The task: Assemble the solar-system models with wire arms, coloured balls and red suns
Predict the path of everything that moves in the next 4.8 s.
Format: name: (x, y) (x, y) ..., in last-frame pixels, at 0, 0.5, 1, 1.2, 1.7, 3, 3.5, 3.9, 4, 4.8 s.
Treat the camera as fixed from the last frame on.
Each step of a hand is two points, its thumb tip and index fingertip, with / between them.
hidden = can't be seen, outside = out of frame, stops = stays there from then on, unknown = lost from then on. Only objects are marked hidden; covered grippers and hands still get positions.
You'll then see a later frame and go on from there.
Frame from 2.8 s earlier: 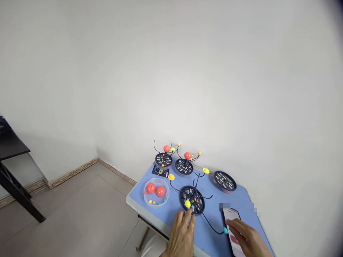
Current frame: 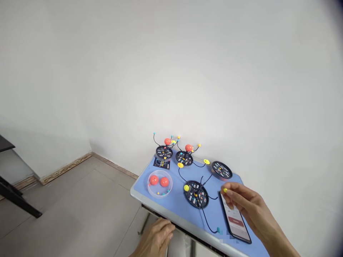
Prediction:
small yellow planet ball: (225, 191) (231, 198) (236, 204) (238, 206) (234, 203) (219, 194) (217, 196) stops
left hand: (172, 231)/(179, 230) (160, 183)/(164, 183) (163, 177)/(166, 179) (162, 180)/(167, 179) (211, 207)/(216, 205) (214, 199)/(219, 206) (212, 203)/(218, 210) (212, 203)/(217, 209) (212, 201)/(217, 208) (212, 200)/(217, 200)

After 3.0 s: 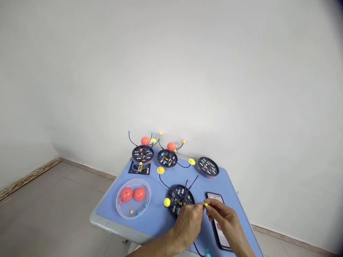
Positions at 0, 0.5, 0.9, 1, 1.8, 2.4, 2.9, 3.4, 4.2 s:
black solar-system model base with wire arms: (180, 200) (180, 201) (179, 200) (179, 199) (177, 200) (172, 207) (172, 207) (172, 207) (180, 201)
teal planet ball: (207, 255) (207, 255) (207, 255) (207, 255) (207, 255) (207, 255) (207, 255) (207, 255) (199, 250)
small blue planet ball: (146, 206) (146, 206) (146, 206) (146, 206) (146, 206) hidden hidden hidden (216, 197)
left hand: (200, 208)/(205, 216) (198, 212)/(205, 221) (198, 212)/(204, 221) (198, 210)/(204, 219) (198, 212)/(204, 211) (115, 226)/(124, 213) (123, 221)/(126, 212) (117, 220)/(119, 203) (169, 226)/(184, 219)
right hand: (206, 203)/(203, 205) (207, 206)/(198, 210) (204, 204)/(201, 212) (203, 204)/(201, 212) (216, 217)/(211, 202) (141, 206)/(142, 214) (128, 210)/(132, 202) (193, 191)/(193, 190) (219, 196)/(216, 195)

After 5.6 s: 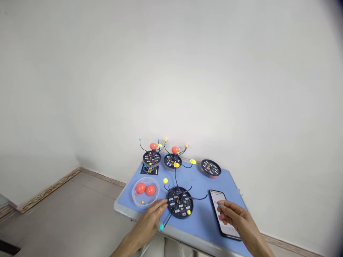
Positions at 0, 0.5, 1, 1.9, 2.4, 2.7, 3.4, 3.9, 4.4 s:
teal planet ball: (161, 227) (147, 207) stops
small yellow planet ball: (189, 212) (178, 210) stops
small blue planet ball: (219, 208) (220, 206) (219, 209) (210, 205) (206, 205) (206, 206) hidden hidden (204, 205)
left hand: (157, 211)/(169, 204) (194, 253)/(201, 247) (189, 232)/(193, 217) (201, 214)/(205, 203) (199, 213)/(206, 208) (200, 212)/(206, 212) (201, 210)/(208, 213) (199, 211)/(206, 212) (198, 210)/(205, 211)
right hand: (221, 203)/(216, 203) (221, 203)/(218, 202) (220, 207)/(217, 206) (210, 204)/(208, 204) (206, 204)/(204, 204) (208, 204)/(199, 206) (208, 206)/(206, 215) (210, 206)/(204, 212) (207, 206)/(201, 206)

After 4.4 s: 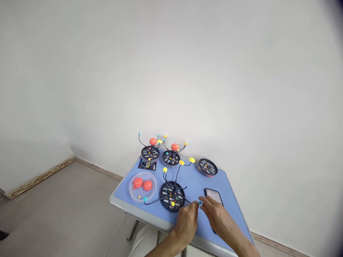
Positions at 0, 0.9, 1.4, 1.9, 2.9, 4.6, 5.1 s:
left hand: (194, 207)/(201, 208) (192, 236)/(201, 226) (128, 236)/(138, 227) (118, 215)/(126, 205) (129, 202)/(132, 191) (130, 202)/(134, 193) (129, 206)/(133, 192)
right hand: (203, 204)/(197, 204) (237, 209)/(231, 205) (206, 188)/(200, 188) (155, 170)/(155, 175) (134, 191)/(134, 190) (132, 183)/(129, 187) (120, 227)/(115, 229)

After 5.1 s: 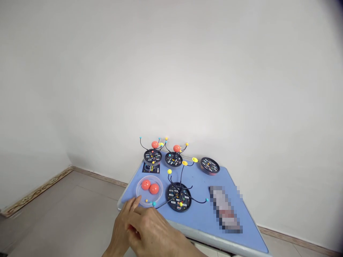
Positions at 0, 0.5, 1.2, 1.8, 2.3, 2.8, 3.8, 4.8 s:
small red planet ball: hidden hidden hidden (190, 199) (211, 197) (208, 187) (194, 184) (193, 187)
left hand: (137, 212)/(140, 197) (138, 207)/(142, 196) (139, 207)/(143, 197) (135, 219)/(136, 204) (144, 233)/(150, 220) (195, 218)/(195, 203) (192, 200)/(191, 188) (188, 201)/(189, 189)
right hand: (133, 234)/(129, 236) (151, 230)/(146, 237) (152, 227)/(146, 234) (188, 201)/(187, 202) (212, 195)/(208, 194) (208, 185)/(205, 186) (194, 185)/(194, 186) (193, 186)/(192, 190)

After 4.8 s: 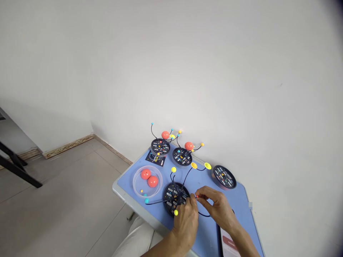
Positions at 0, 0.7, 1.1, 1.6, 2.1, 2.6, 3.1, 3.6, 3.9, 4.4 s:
left hand: (186, 207)/(191, 194) (186, 207)/(192, 195) (187, 207)/(192, 195) (186, 207)/(193, 200) (186, 206)/(192, 198) (185, 207)/(194, 197) (187, 207)/(193, 197) (188, 208)/(193, 202) (187, 208)/(194, 203) (185, 208)/(193, 199)
right hand: (197, 196)/(194, 200) (197, 196)/(196, 198) (196, 197)/(195, 199) (198, 195)/(194, 201) (196, 196)/(195, 202) (196, 196)/(197, 198) (195, 197)/(195, 199) (197, 195)/(195, 205) (198, 194)/(197, 205) (196, 195)/(198, 207)

